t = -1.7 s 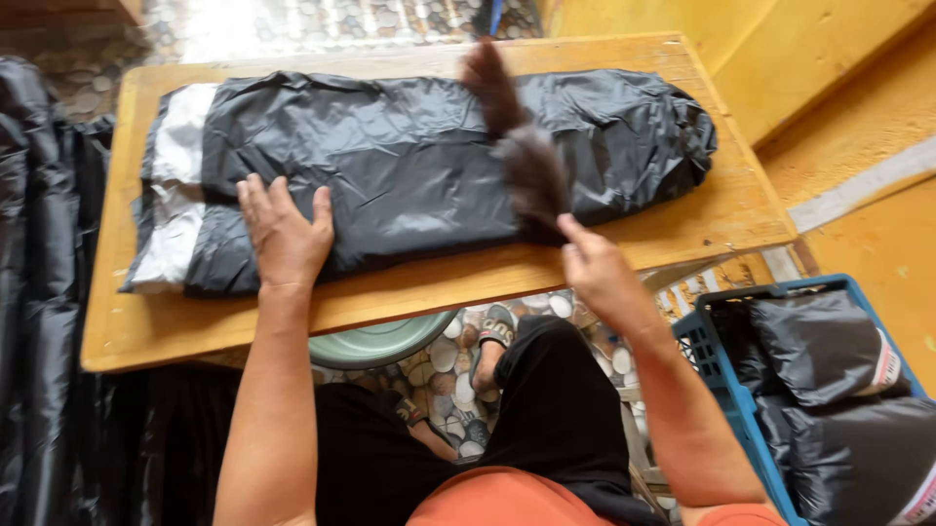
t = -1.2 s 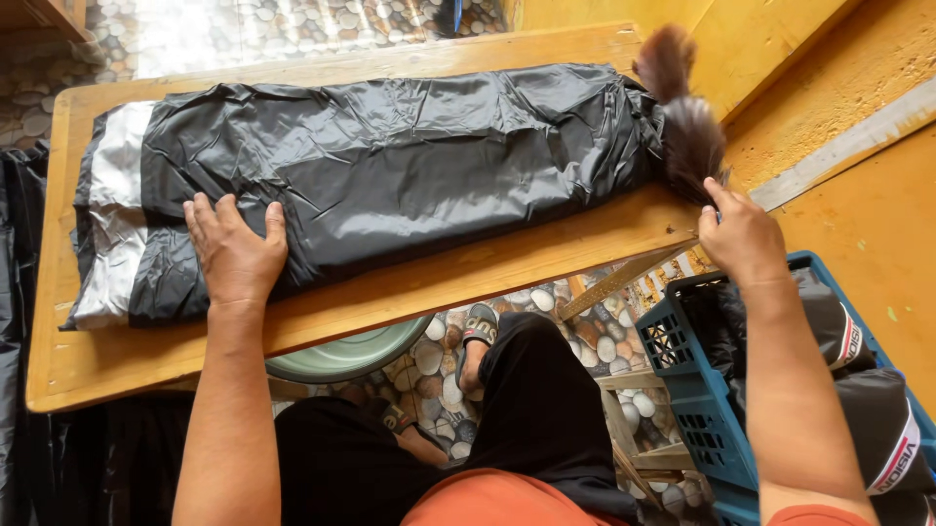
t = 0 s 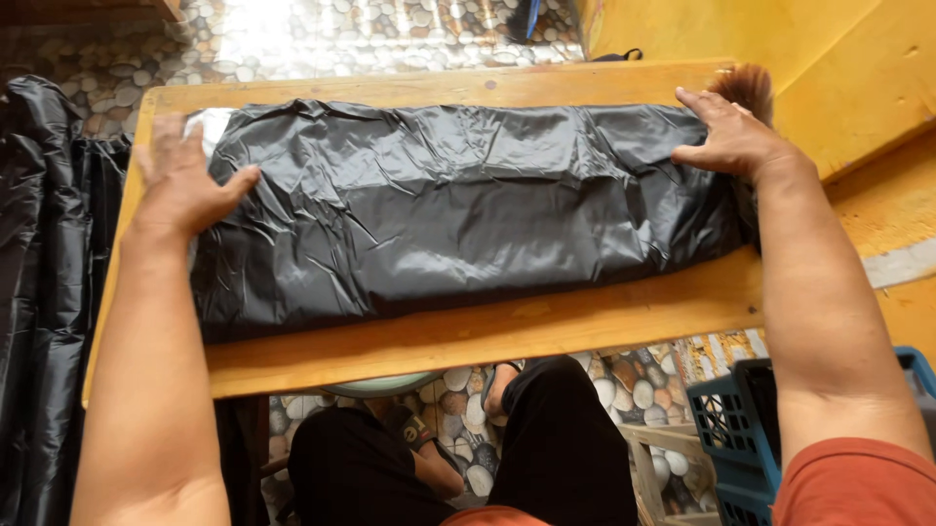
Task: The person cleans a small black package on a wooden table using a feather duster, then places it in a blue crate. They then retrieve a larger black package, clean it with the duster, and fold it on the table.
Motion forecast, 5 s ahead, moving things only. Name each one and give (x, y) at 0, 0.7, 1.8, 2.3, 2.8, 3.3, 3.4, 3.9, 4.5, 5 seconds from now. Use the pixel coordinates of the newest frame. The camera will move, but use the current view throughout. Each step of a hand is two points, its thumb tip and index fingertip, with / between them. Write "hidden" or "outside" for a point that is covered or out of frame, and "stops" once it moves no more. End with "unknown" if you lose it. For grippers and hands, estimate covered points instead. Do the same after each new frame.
black fabric cover with silver stripe: (461, 207) (446, 228) (454, 245) (459, 192) (425, 77) (461, 224) (466, 226) (470, 224) (450, 217) (456, 217)
left hand: (256, 168)/(194, 118) (329, 162)/(300, 126) (324, 181)/(311, 184) (308, 132)/(312, 120) (222, 117)/(245, 77) (287, 335)/(306, 279) (293, 342)/(309, 278) (269, 331)/(318, 278) (284, 315)/(307, 283) (236, 341)/(245, 293)
right hand: (678, 156)/(680, 91) (631, 158)/(640, 124) (636, 163)/(645, 164) (664, 120)/(662, 116) (752, 64)/(791, 75) (705, 270)/(686, 233) (716, 270)/(700, 225) (685, 286)/(632, 235) (528, 288)/(477, 245) (525, 238)/(514, 248)

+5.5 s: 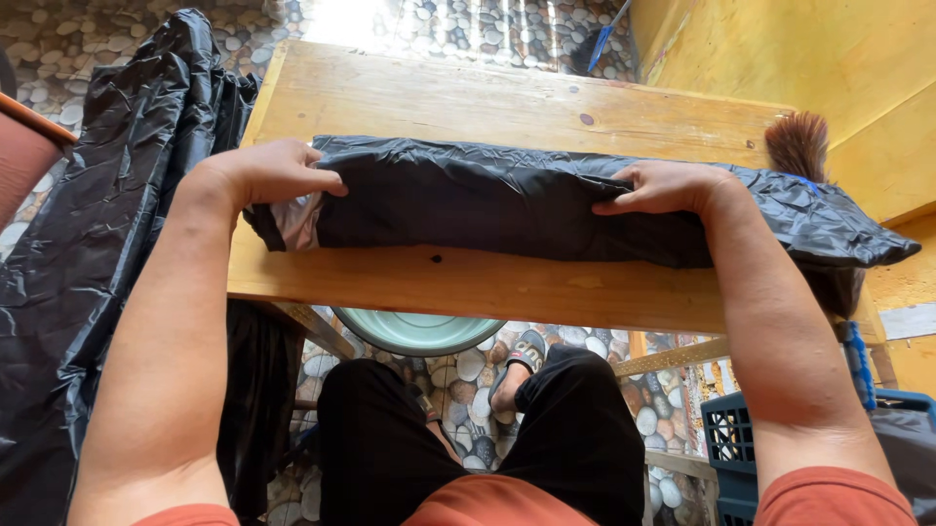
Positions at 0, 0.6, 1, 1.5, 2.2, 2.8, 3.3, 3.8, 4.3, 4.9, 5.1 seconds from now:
black fabric cover with silver stripe: (541, 200) (543, 194) (555, 193) (567, 181) (561, 179) (549, 177) (536, 197) (546, 199) (537, 192) (518, 195) (511, 194)
left hand: (345, 194)/(322, 199) (313, 225)/(294, 162) (334, 174)/(322, 162) (339, 161)/(324, 157) (541, 169)/(520, 119) (529, 157)/(499, 138) (504, 155)/(486, 151) (551, 182)/(539, 159) stops
right hand: (599, 213)/(605, 213) (590, 200)/(593, 203) (591, 199)/(605, 199) (598, 173)/(623, 165) (592, 170)/(619, 168) (587, 162)/(614, 156) (597, 156)/(621, 172) (629, 164)/(664, 133) (854, 206)/(847, 149) (774, 201)/(788, 199) (770, 222)/(810, 203)

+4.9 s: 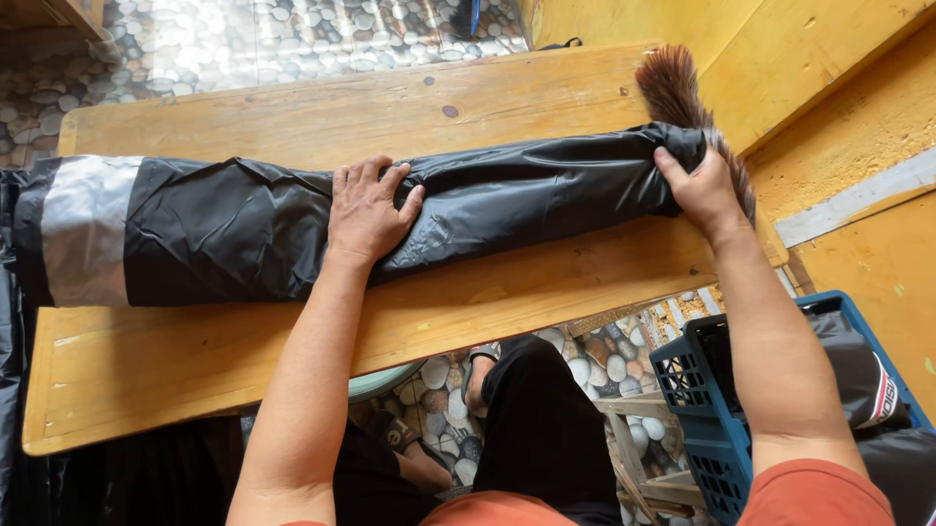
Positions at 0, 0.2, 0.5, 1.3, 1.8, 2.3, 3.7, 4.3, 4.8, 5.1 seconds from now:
black fabric cover with silver stripe: (395, 216) (388, 217) (386, 217) (386, 223) (382, 220) (404, 219) (417, 219) (428, 222) stops
left hand: (423, 191)/(406, 171) (425, 192)/(408, 173) (425, 194)/(407, 175) (404, 179)/(393, 166) (406, 184)/(394, 177) (376, 189)/(344, 167) (262, 199)/(232, 174) (310, 221)/(287, 191) (242, 235)/(216, 209) (242, 237)/(221, 212)
right hand: (652, 150)/(665, 144) (655, 170)/(687, 142) (605, 152)/(607, 116) (590, 164)/(602, 148) (458, 184)/(468, 141) (452, 199)/(460, 165) (337, 233)/(346, 185) (324, 222)/(325, 181) (311, 236)/(308, 200) (262, 231)/(256, 192)

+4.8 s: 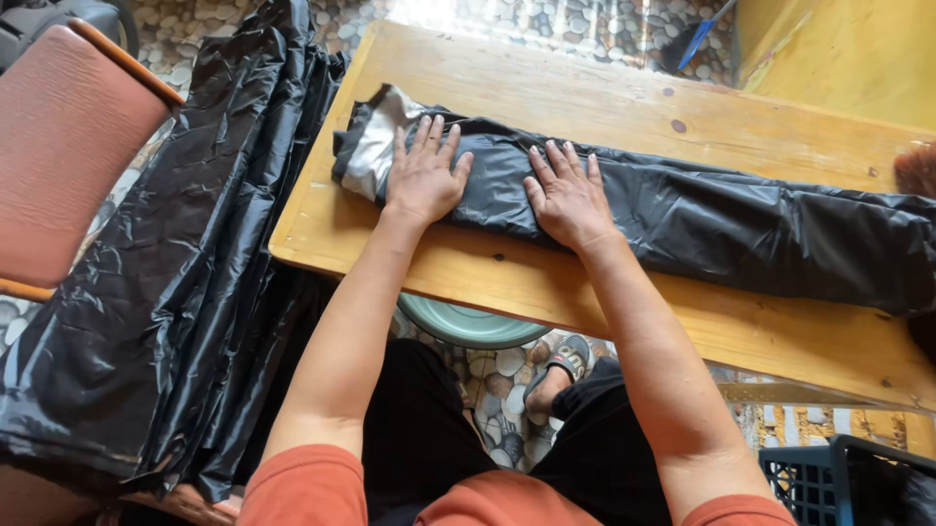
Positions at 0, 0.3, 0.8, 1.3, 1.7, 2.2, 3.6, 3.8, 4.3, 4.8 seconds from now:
black fabric cover with silver stripe: (629, 209) (626, 208) (637, 210) (630, 209) (623, 210) (627, 210) (664, 213) stops
left hand: (476, 155)/(459, 128) (471, 158)/(459, 132) (416, 149)/(359, 115) (401, 146)/(343, 126) (384, 143)/(335, 146) (409, 150)/(374, 139) (453, 182)/(460, 156) (455, 189)/(459, 168) (438, 157)/(404, 137) (449, 179)/(431, 149)
right hand: (524, 180)/(530, 150) (497, 158)/(502, 126) (473, 178)/(477, 151) (465, 176)/(443, 137) (420, 177)/(428, 153) (418, 181)/(418, 144) (454, 120)/(470, 110) (466, 142)/(474, 126) (465, 149)/(476, 129) (463, 135)/(479, 134)

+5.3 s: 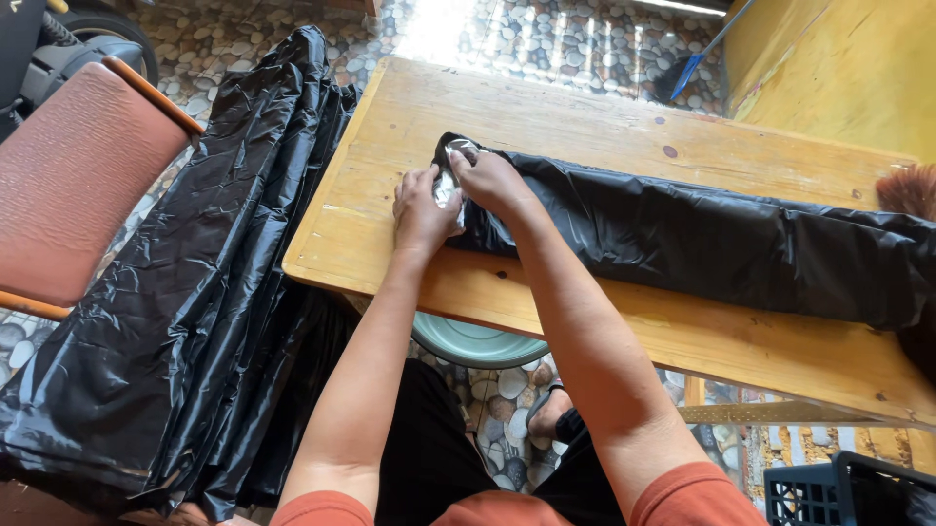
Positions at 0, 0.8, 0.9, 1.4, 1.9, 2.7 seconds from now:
black fabric cover with silver stripe: (673, 238) (685, 239) (692, 239) (699, 243) (709, 241) (717, 242)
left hand: (458, 192)/(436, 169) (482, 206)/(466, 183) (492, 206)/(476, 184) (499, 232)/(475, 178) (501, 220)/(510, 194) (522, 187)/(520, 171)
right hand: (448, 154)/(468, 167) (440, 143)/(483, 164) (453, 160)/(479, 166) (483, 167)/(505, 172) (511, 152)/(538, 145) (519, 173)/(530, 155)

